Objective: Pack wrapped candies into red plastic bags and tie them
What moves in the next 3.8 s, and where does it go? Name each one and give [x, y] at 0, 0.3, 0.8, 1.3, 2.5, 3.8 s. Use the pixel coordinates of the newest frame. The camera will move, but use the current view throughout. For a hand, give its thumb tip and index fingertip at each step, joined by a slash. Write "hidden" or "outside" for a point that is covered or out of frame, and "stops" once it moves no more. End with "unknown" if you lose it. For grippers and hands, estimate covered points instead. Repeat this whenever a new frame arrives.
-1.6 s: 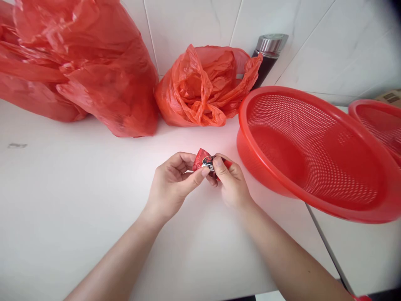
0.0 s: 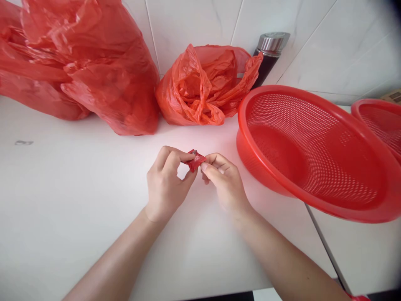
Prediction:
red and black wrapped candy: [196, 161] [197, 162] [199, 164] [189, 172] outside [194, 282]
left hand: [192, 165]/[194, 160] [193, 165]/[196, 161] [201, 167]/[196, 163] [194, 175]/[197, 169] outside/[195, 283] [189, 284]/[193, 288]
right hand: [202, 163]/[203, 169] [204, 166]/[206, 169] [205, 171]/[210, 174] [201, 167]/[196, 166] outside [205, 288]/[198, 285]

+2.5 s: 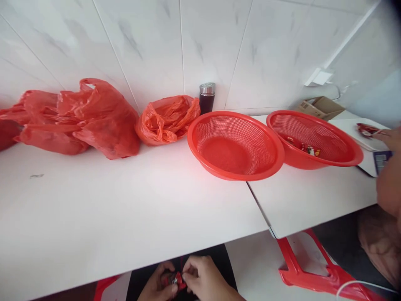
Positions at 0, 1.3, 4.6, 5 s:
red plastic colander basket: [312, 140] [312, 140] [122, 226] [205, 177]
left hand: [179, 279]/[176, 267] [176, 279]/[180, 282] unknown
right hand: [187, 275]/[181, 279] [191, 279]/[184, 278] [203, 265]/[202, 265] [239, 220]/[238, 211]

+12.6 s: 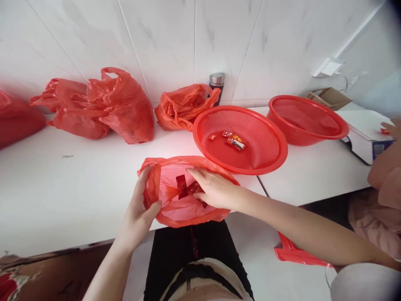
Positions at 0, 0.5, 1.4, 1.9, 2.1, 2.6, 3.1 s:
small red plastic bag: [186, 191] [183, 197] [186, 197] [181, 196] [176, 194] [163, 205] [154, 227]
dark red square candy packets: [190, 189] [192, 197] [192, 197] [192, 197] [192, 197] hidden hidden
handful of small wrapped candies: [234, 140] [229, 138] [210, 125] [176, 189] [177, 186] [175, 200] [175, 200]
left hand: [160, 198]/[147, 168] [161, 206]/[145, 175] [149, 203]/[147, 184] [145, 201]/[139, 180] [130, 198]/[116, 177] [53, 198]/[61, 204] [35, 166]/[60, 135]
right hand: [196, 197]/[186, 172] [219, 142]/[224, 126] [198, 118]/[197, 118] [177, 191]/[170, 184] [185, 193]/[182, 177] [221, 147]/[216, 146] [210, 106]/[207, 114]

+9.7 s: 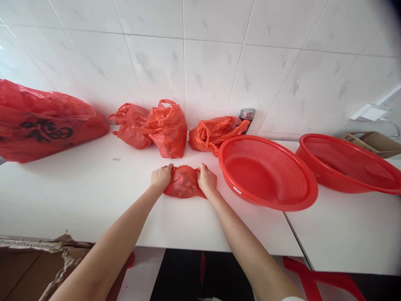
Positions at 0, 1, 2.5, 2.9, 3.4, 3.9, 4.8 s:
small red plastic bag: [185, 182] [187, 184] [161, 190] outside outside outside outside
left hand: [175, 174]/[171, 170] [184, 172]/[180, 170] [158, 183]/[157, 180] outside outside [18, 282]/[18, 295] unknown
right hand: [200, 172]/[198, 170] [193, 173]/[198, 170] [204, 166]/[206, 165] [181, 186]/[185, 182] [180, 189]/[183, 185] [180, 189]/[183, 185] [181, 190]/[179, 189]

